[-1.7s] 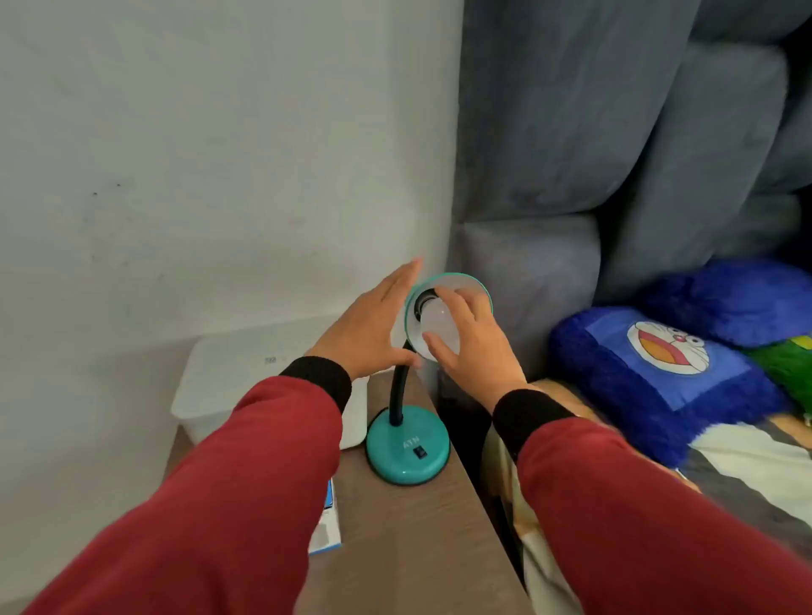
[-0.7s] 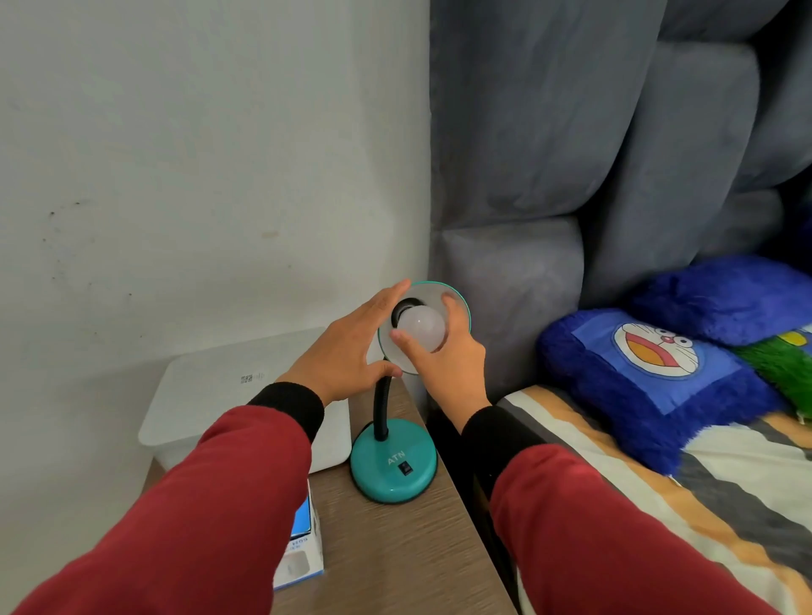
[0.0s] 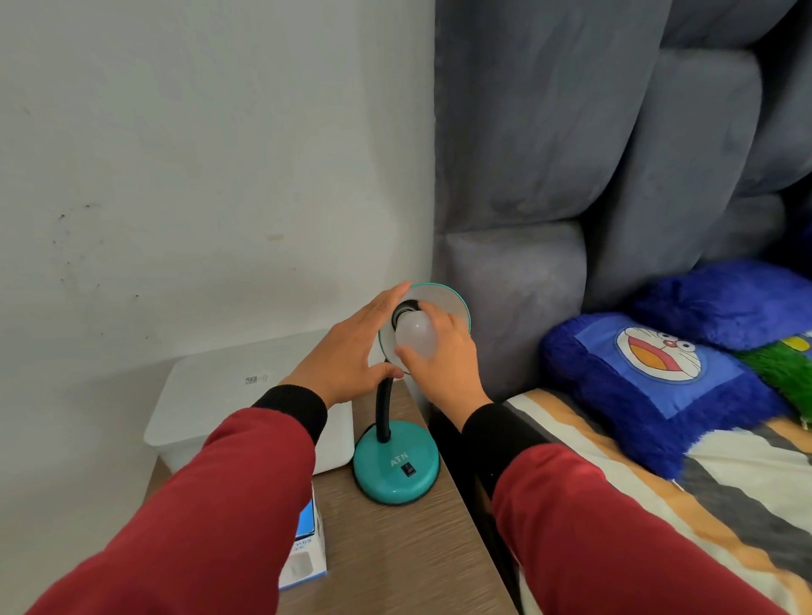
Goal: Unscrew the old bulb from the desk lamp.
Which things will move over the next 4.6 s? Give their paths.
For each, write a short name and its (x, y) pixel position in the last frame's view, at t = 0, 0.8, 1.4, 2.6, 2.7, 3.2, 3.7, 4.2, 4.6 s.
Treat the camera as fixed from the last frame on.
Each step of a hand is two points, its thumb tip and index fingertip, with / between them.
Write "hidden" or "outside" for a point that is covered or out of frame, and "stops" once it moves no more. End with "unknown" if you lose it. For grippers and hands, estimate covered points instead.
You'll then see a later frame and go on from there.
white light bulb: (416, 332) (420, 332) (417, 330) (419, 324) (420, 323) (420, 326) (421, 322) (425, 326) (433, 329)
right hand: (399, 343)/(422, 297) (396, 339)/(440, 298) (400, 349)/(430, 293) (404, 343)/(430, 293) (405, 348)/(429, 296) (401, 340)/(414, 294) (406, 343)/(426, 290) (415, 354)/(429, 303) (415, 349)/(437, 301)

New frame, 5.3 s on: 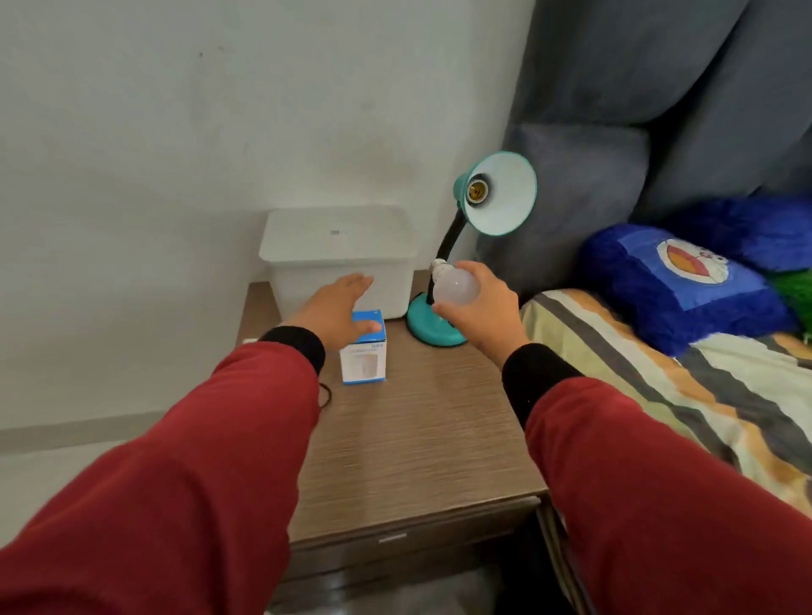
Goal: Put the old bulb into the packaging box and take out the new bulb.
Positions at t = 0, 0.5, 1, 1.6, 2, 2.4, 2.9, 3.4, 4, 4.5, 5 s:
white light bulb: (453, 284) (411, 344) (407, 354) stops
white light bulb: hidden hidden hidden hidden hidden (359, 330) (359, 330) (355, 327) (360, 312) (369, 307) (405, 293)
left hand: (379, 321)/(371, 270) (367, 353)/(352, 303) (366, 352)/(357, 306) (365, 355)/(355, 305) (363, 350)/(332, 291) (365, 351)/(342, 282) (365, 347)/(337, 276) (365, 351)/(334, 278) (365, 349)/(335, 277) (364, 350)/(331, 275) (359, 351)/(345, 305)
right hand: (436, 302)/(455, 264) (399, 353)/(413, 329) (397, 370)/(408, 339) (377, 330)/(388, 299) (367, 339)/(376, 304) (369, 293)/(375, 305) (364, 286)/(384, 278) (347, 338)/(357, 310) (350, 313)/(357, 280) (382, 281)/(389, 279) (410, 268)/(414, 274)

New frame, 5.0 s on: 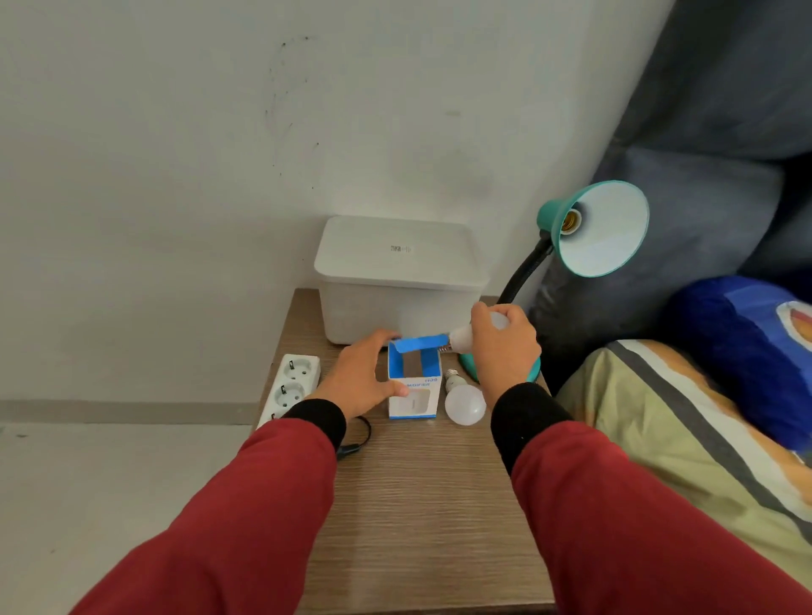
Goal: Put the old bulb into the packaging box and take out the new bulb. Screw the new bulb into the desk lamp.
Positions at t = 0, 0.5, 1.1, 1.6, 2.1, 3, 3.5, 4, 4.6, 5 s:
white light bulb: (473, 332) (484, 334) (475, 339) (594, 233) (639, 220) (601, 225) stops
left hand: (410, 388)/(399, 332) (417, 380)/(415, 341) (405, 382)/(423, 356) (478, 279)/(480, 221) (574, 254)/(622, 142) (557, 257)/(620, 166) stops
right hand: (482, 304)/(485, 310) (495, 304)/(501, 310) (487, 309)/(491, 314) (605, 193)/(612, 206) (636, 210)/(646, 208) (581, 218)/(612, 192) (587, 223)/(621, 207) (588, 217)/(617, 226) (587, 217)/(622, 210) (576, 225)/(619, 215)

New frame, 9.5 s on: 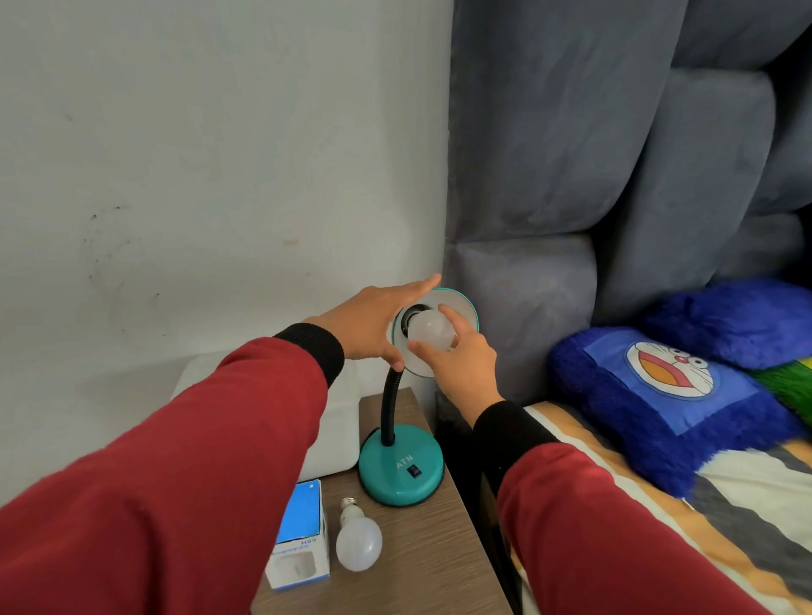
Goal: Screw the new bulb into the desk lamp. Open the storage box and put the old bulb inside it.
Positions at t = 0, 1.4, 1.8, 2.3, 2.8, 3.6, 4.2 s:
white storage box lid: (269, 384) (269, 384) (269, 384) (269, 384) (260, 382) (227, 406) outside
left hand: (405, 368)/(435, 274) (333, 386)/(321, 344) (196, 429)/(187, 375) (156, 460)/(138, 418) (211, 427)/(179, 409) (147, 489)/(104, 451) outside
right hand: (412, 339)/(440, 302) (440, 357)/(455, 338) (381, 381)/(400, 358) (308, 428)/(333, 394) (306, 389)/(340, 378) (285, 431)/(341, 411) outside

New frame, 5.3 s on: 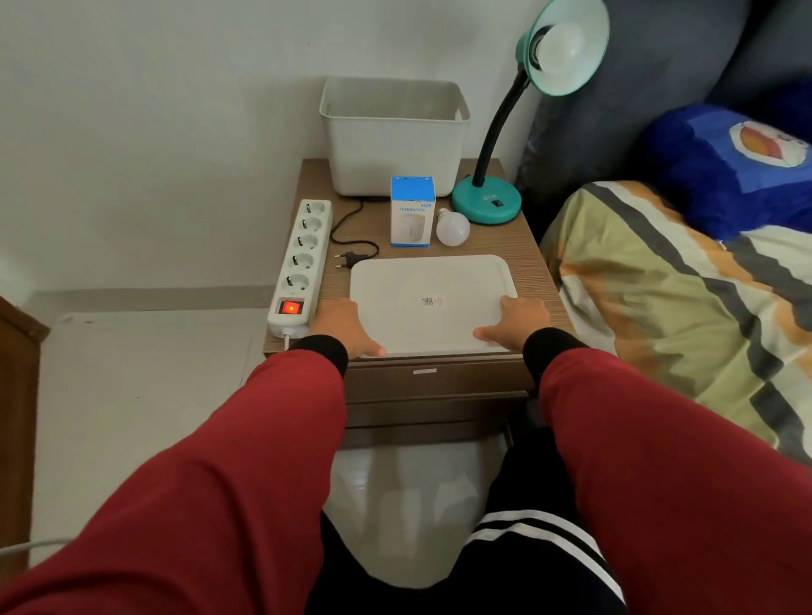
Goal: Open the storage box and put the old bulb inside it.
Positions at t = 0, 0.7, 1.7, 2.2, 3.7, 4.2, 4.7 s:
white light bulb: (452, 227) (452, 227) (452, 227) (451, 222) (423, 125) (432, 116) (432, 116)
left hand: (388, 351)/(355, 323) (383, 295)/(354, 274) (430, 201)/(420, 149) (433, 202)/(433, 172) (391, 125)/(374, 120) (363, 75)/(348, 76) (358, 138)/(339, 138)
right hand: (469, 329)/(506, 312) (481, 278)/(497, 253) (449, 227)/(454, 194) (448, 225)/(445, 207) (422, 118)/(419, 109) (416, 91)/(422, 94) (437, 150)/(441, 135)

